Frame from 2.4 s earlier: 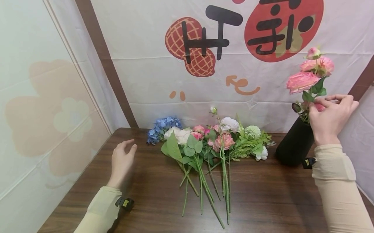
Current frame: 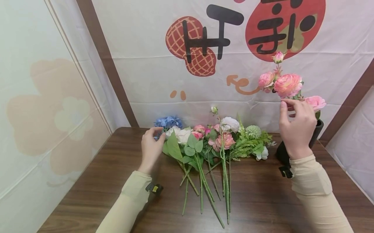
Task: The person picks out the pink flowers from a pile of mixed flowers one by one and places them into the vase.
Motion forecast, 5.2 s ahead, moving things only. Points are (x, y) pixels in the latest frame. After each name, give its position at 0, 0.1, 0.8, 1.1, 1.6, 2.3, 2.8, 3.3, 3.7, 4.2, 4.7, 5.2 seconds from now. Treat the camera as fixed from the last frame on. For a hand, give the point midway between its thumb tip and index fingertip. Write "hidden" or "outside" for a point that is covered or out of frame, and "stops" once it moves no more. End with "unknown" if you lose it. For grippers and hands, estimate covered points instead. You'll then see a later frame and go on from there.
large coral-pink rose: (197, 136) (197, 136) (197, 136) (197, 136) (197, 136) (197, 137) (195, 137) (195, 136) (196, 132) (193, 126) (187, 119) (180, 112)
left hand: (156, 131) (160, 130) (184, 132) (192, 134) (194, 139) (189, 144) (190, 147) (189, 148) (191, 146) (189, 136) (185, 130) (180, 126)
right hand: (275, 101) (270, 104) (242, 121) (238, 122) (235, 122) (236, 122) (236, 123) (236, 123) (235, 123) (234, 124) (233, 125) (228, 124)

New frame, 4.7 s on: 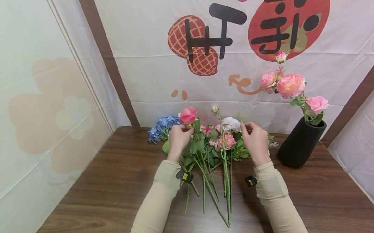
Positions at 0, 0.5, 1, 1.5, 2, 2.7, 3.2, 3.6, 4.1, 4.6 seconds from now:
large coral-pink rose: (188, 118) (182, 112) (173, 107) (160, 101) (159, 99) (154, 100) (168, 103) (178, 103) (181, 104) (185, 106)
left hand: (186, 130) (181, 125) (176, 117) (163, 111) (158, 112) (162, 110) (176, 111) (186, 113) (191, 112) (194, 113)
right hand: (234, 125) (230, 124) (224, 123) (224, 122) (223, 122) (217, 121) (210, 122) (206, 124) stops

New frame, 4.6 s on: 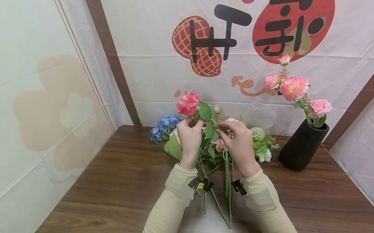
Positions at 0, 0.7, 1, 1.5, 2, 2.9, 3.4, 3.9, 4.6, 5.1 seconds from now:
large coral-pink rose: (189, 106) (192, 106) (194, 106) (210, 95) (235, 84) (283, 67) (303, 62) (323, 57) (333, 60) (328, 67)
left hand: (197, 114) (199, 117) (198, 119) (178, 115) (162, 117) (145, 123) (141, 126) (140, 130) (135, 136) (132, 138)
right hand: (209, 127) (210, 127) (213, 126) (227, 117) (247, 109) (283, 96) (301, 91) (317, 85) (319, 89) (313, 97)

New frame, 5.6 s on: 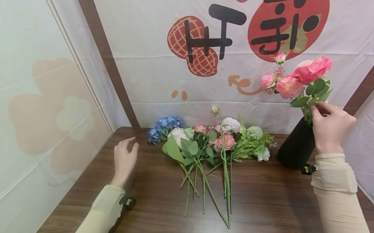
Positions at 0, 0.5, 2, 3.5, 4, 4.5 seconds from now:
large coral-pink rose: (313, 72) (309, 80) (283, 95) (301, 94) (301, 99) (302, 100)
right hand: (304, 102) (302, 109) (295, 107) (301, 110) (300, 115) (301, 115)

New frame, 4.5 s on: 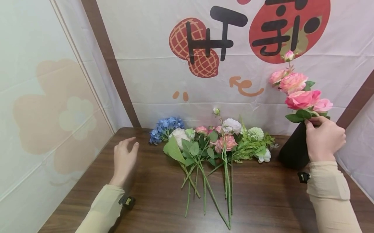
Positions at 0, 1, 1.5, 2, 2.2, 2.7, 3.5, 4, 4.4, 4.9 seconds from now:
left hand: (129, 140) (156, 127) (169, 121) (180, 123) (183, 123) (197, 129) (200, 134) (200, 136) (199, 138) (193, 134)
right hand: (302, 117) (295, 114) (272, 118) (251, 125) (247, 127) (239, 129) (234, 128) stops

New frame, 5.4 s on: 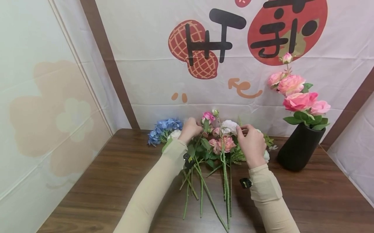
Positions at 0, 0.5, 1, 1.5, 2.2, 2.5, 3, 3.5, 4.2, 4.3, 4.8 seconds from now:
magenta rose: (208, 118) (208, 110) (203, 100) (198, 93) (198, 99) (194, 97) (196, 101) (194, 105) (196, 111) (198, 111) (198, 113)
left hand: (191, 131) (194, 123) (191, 115) (188, 108) (196, 108) (196, 107) (201, 109) (200, 113) (201, 118) (202, 118) (198, 121)
right hand: (230, 127) (228, 126) (222, 124) (222, 122) (212, 122) (210, 122) (210, 123) (210, 125) (210, 129) stops

